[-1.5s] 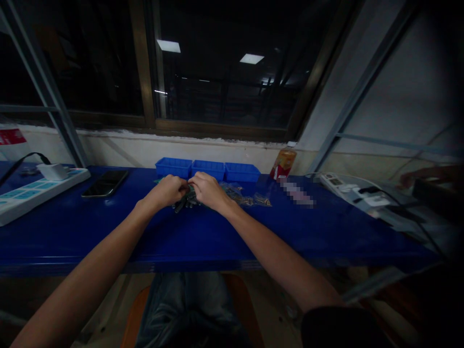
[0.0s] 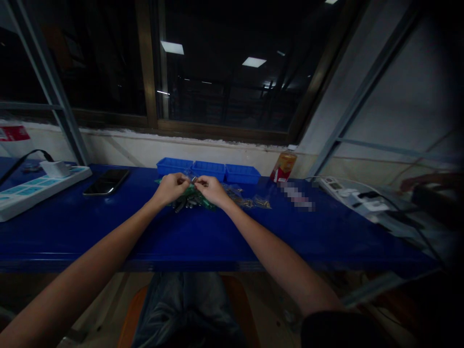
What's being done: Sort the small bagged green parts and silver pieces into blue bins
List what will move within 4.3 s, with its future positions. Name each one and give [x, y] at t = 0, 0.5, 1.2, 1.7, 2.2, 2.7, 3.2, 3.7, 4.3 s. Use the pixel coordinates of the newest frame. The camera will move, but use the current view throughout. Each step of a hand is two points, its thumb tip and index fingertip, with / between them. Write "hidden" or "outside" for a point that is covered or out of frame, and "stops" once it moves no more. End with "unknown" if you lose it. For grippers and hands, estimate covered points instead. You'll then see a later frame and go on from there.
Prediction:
right hand: [195, 184]/[194, 185] [193, 181]/[192, 184] [198, 178]/[190, 175] [189, 184]/[192, 189] [197, 181]/[193, 182] [197, 178]/[194, 176] [195, 178]/[195, 179] [200, 180]/[194, 182] [200, 175]/[199, 177]

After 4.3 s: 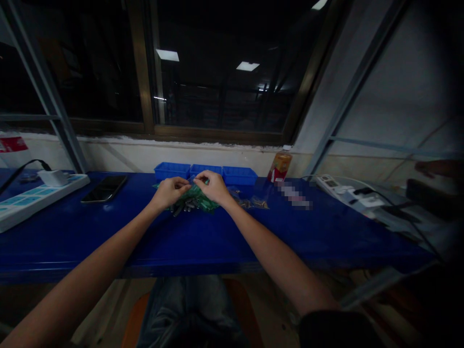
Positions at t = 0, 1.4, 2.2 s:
small clear bag of metal pieces: hidden [234, 176] [194, 181]
left hand: [190, 185]/[188, 186] [192, 197]/[193, 196] [191, 183]/[192, 183]
right hand: [197, 178]/[196, 180] [232, 179]/[233, 179] [195, 181]/[192, 185]

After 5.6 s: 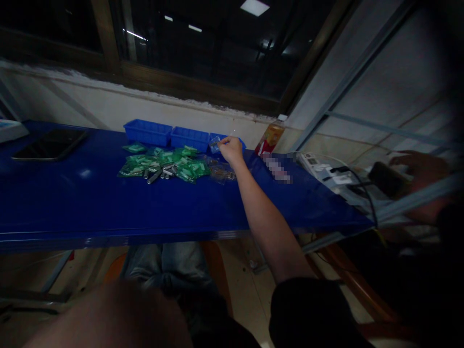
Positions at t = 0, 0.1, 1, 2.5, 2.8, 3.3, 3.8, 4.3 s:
small clear bag of metal pieces: [215, 144] [216, 138] [185, 143] [186, 138] [186, 140] [186, 143] [186, 142] [231, 141]
right hand: [220, 143]/[219, 144] [220, 137]/[220, 138] [188, 135]/[183, 146] [190, 140]/[187, 139] [189, 141]/[186, 141] [188, 143]/[187, 147] [193, 140]/[193, 142] [230, 142]/[229, 139]

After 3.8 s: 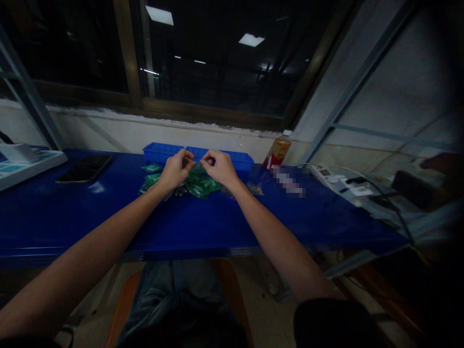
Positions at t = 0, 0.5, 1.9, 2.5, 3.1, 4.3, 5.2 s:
small clear bag of metal pieces: [197, 161] [239, 158] hidden hidden hidden hidden hidden
small clear bag of metal pieces: hidden hidden [200, 157] [194, 160] [198, 160] [233, 138] hidden
left hand: [194, 162]/[193, 157] [198, 174]/[197, 171] [197, 160]/[194, 159] [194, 159]/[192, 160] [197, 156]/[198, 166] [198, 168]/[198, 168] [199, 163]/[199, 164]
right hand: [203, 160]/[204, 161] [237, 159]/[237, 156] [202, 156]/[204, 158] [202, 166]/[195, 161] [201, 162]/[198, 161] [234, 141]/[233, 137] [218, 150]/[220, 152]

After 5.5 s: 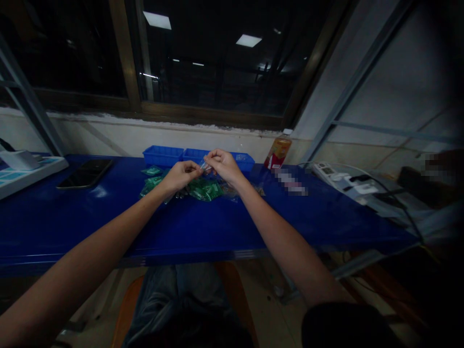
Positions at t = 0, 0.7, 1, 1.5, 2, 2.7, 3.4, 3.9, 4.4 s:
small clear bag of metal pieces: [206, 167] [193, 161] [196, 155] [187, 167] [195, 160] [196, 164] [195, 166] stops
left hand: [204, 171]/[202, 173] [193, 164]/[193, 164] [179, 150]/[182, 162] [185, 162]/[184, 168] [194, 164]/[193, 160] [192, 160]/[193, 161] [193, 164]/[195, 162] [193, 166]/[196, 163] [191, 157]/[190, 170]
right hand: [204, 157]/[207, 159] [204, 164]/[198, 165] [204, 165]/[196, 161] [196, 175]/[188, 172] [202, 156]/[198, 162] [198, 165]/[196, 167] [193, 170]/[198, 172] [195, 170]/[195, 173] [197, 169]/[199, 173]

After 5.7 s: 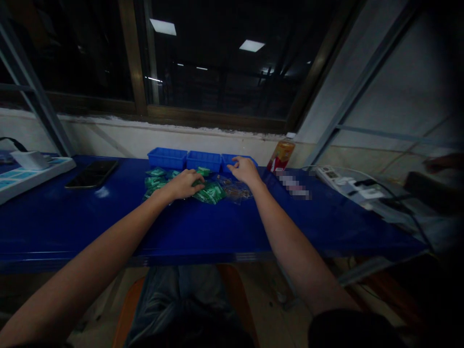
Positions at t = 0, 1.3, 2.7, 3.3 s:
left hand: [203, 186]/[203, 184] [199, 176]/[199, 176] [201, 169]/[198, 171] [193, 168]/[201, 168]
right hand: [228, 167]/[231, 162] [209, 175]/[210, 178] [202, 176]/[201, 178] [204, 166]/[201, 161]

